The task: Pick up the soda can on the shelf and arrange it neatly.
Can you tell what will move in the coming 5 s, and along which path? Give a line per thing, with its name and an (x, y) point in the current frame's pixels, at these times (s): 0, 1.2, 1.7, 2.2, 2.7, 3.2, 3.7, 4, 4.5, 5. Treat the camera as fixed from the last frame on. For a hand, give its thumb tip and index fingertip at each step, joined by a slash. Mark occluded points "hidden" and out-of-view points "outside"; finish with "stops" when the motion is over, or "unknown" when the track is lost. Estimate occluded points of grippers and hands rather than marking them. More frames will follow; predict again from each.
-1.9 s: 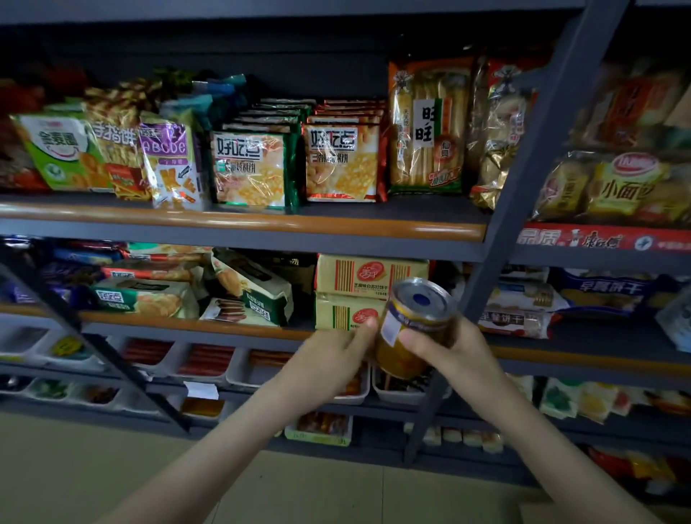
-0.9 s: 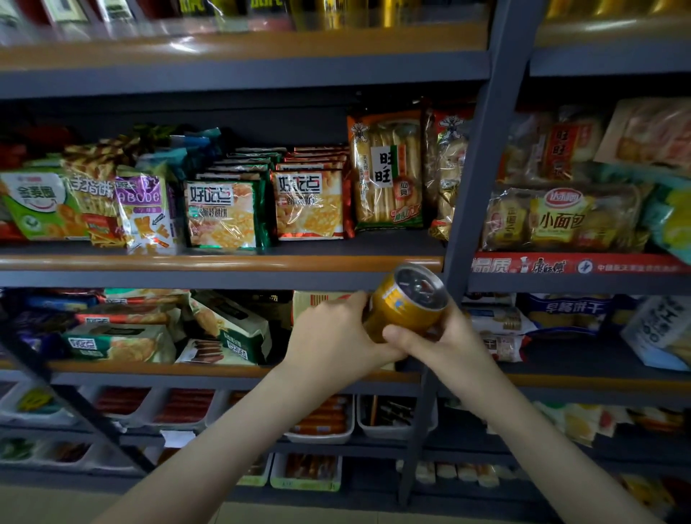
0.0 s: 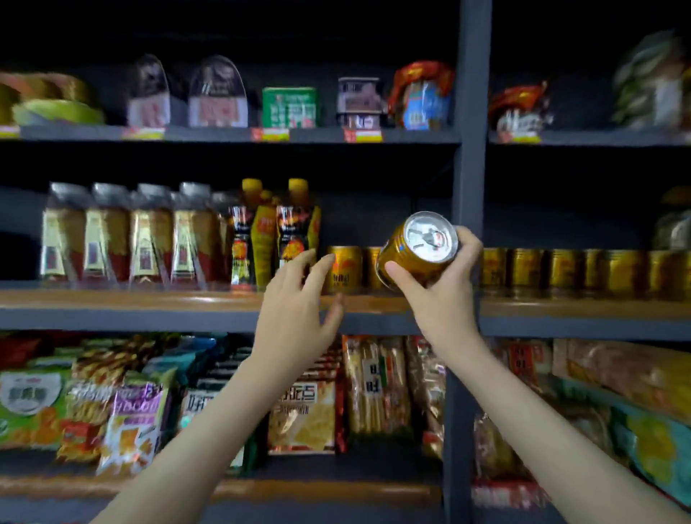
gold Red Bull can: (417, 252) (381, 266) (375, 262) (381, 262) stops
gold Red Bull can: hidden hidden hidden hidden outside outside (590, 367) outside outside outside
left hand: (337, 296)/(327, 258) (340, 270)/(336, 250) (340, 264)/(337, 250) (474, 269)/(472, 236) (623, 293)/(579, 283) (651, 292)/(607, 265) (597, 409)/(569, 331) outside/(419, 521) outside outside
right hand: (386, 268)/(442, 229) (368, 276)/(381, 242) (361, 271)/(384, 234) (493, 253)/(492, 225) (680, 266)/outside outside (583, 429)/(590, 328) outside outside outside

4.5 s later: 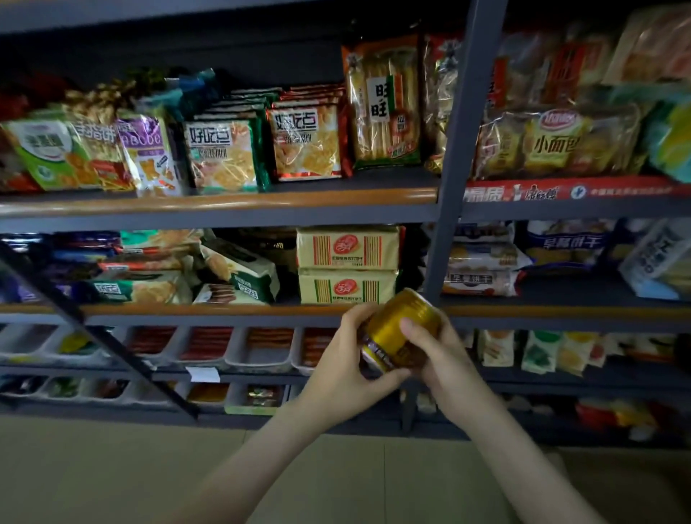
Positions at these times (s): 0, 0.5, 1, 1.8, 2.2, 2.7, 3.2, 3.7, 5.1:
gold Red Bull can: (398, 332) (386, 311) (430, 239) outside outside outside outside outside outside
left hand: (408, 370)/(381, 302) (417, 329)/(383, 291) (414, 220)/(408, 232) outside outside outside outside outside outside
right hand: (399, 321)/(400, 298) (418, 305)/(387, 324) (445, 241)/(437, 231) outside outside outside outside outside outside

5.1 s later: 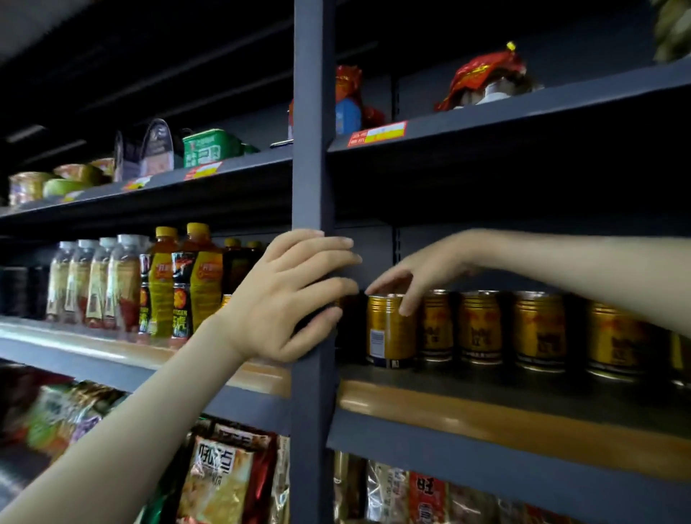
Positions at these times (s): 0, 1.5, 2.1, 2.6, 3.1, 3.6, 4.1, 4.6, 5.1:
gold Red Bull can: (480, 327) (480, 327) (402, 313) (309, 382) hidden outside hidden hidden hidden
left hand: (344, 292)/(351, 281) (337, 268)/(334, 265) (348, 288)/(353, 281) (423, 474)/(364, 324) unknown
right hand: (397, 311)/(367, 290) (367, 292)/(387, 289) (424, 328)/(390, 279) (418, 401)/(353, 275) unknown

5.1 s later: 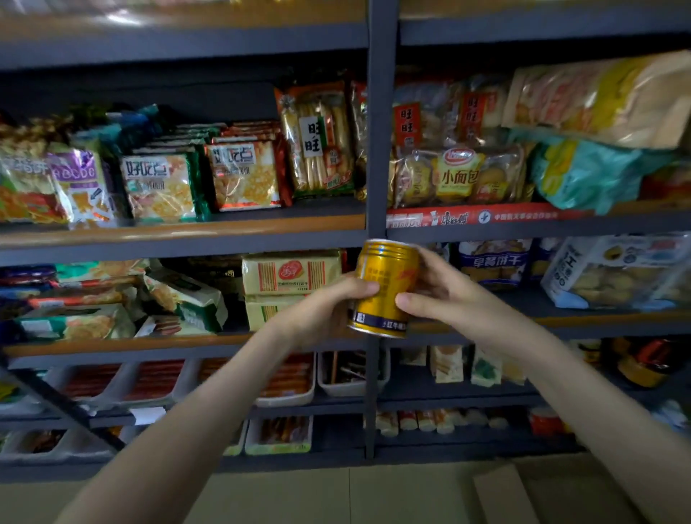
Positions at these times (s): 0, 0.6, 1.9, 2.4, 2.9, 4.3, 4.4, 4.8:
gold Red Bull can: (384, 288) outside outside outside stops
gold Red Bull can: outside outside outside outside outside (365, 329) (367, 339) (411, 345)
left hand: (388, 300)/(396, 280) outside outside outside outside (373, 309)/(379, 319) (360, 316)/(385, 324) (367, 325)/(425, 382)
right hand: (392, 300)/(389, 245) outside outside outside outside (375, 370)/(371, 301) (371, 401)/(375, 310) (389, 374)/(401, 317)

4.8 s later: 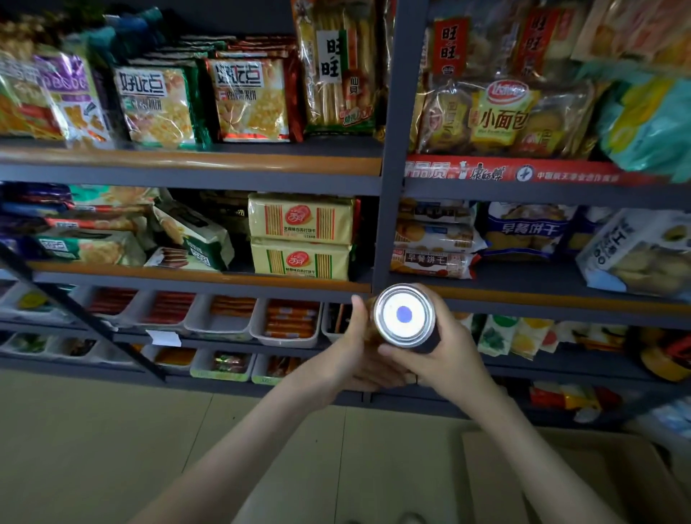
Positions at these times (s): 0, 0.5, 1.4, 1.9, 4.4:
gold Red Bull can: (407, 319) (416, 350) (419, 285) outside hidden
left hand: (359, 292)/(417, 359) (377, 349)/(425, 311) (438, 317)/(403, 264) outside outside
right hand: (378, 346)/(399, 287) (426, 319)/(412, 312) (394, 300)/(404, 265) outside outside

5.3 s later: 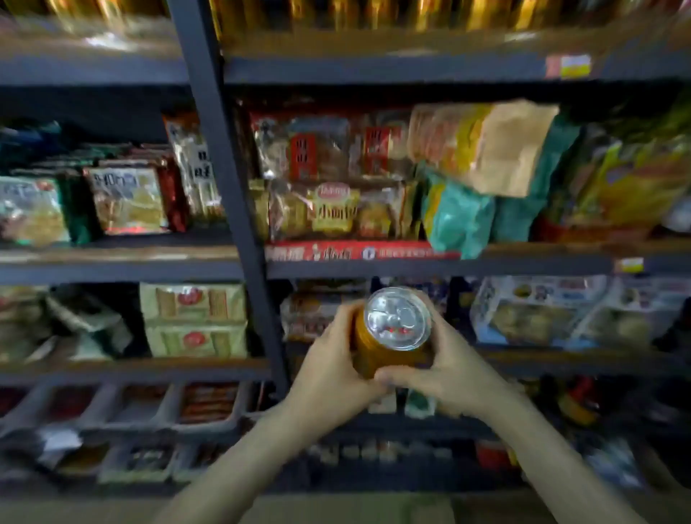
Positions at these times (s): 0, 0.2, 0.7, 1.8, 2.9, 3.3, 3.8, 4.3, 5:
gold Red Bull can: (392, 333) (360, 412) (296, 428) (295, 449) outside outside (229, 21) (219, 23) hidden
left hand: (408, 378)/(386, 306) (375, 437)/(352, 361) (291, 496)/(282, 397) (301, 492)/(288, 405) (164, 72)/(176, 27) outside (208, 12)/outside (193, 4)/outside outside
right hand: (370, 379)/(380, 297) (338, 456)/(343, 368) (308, 410)/(293, 409) (270, 480)/(302, 405) outside outside (249, 27)/outside (230, 20)/outside (324, 47)/outside

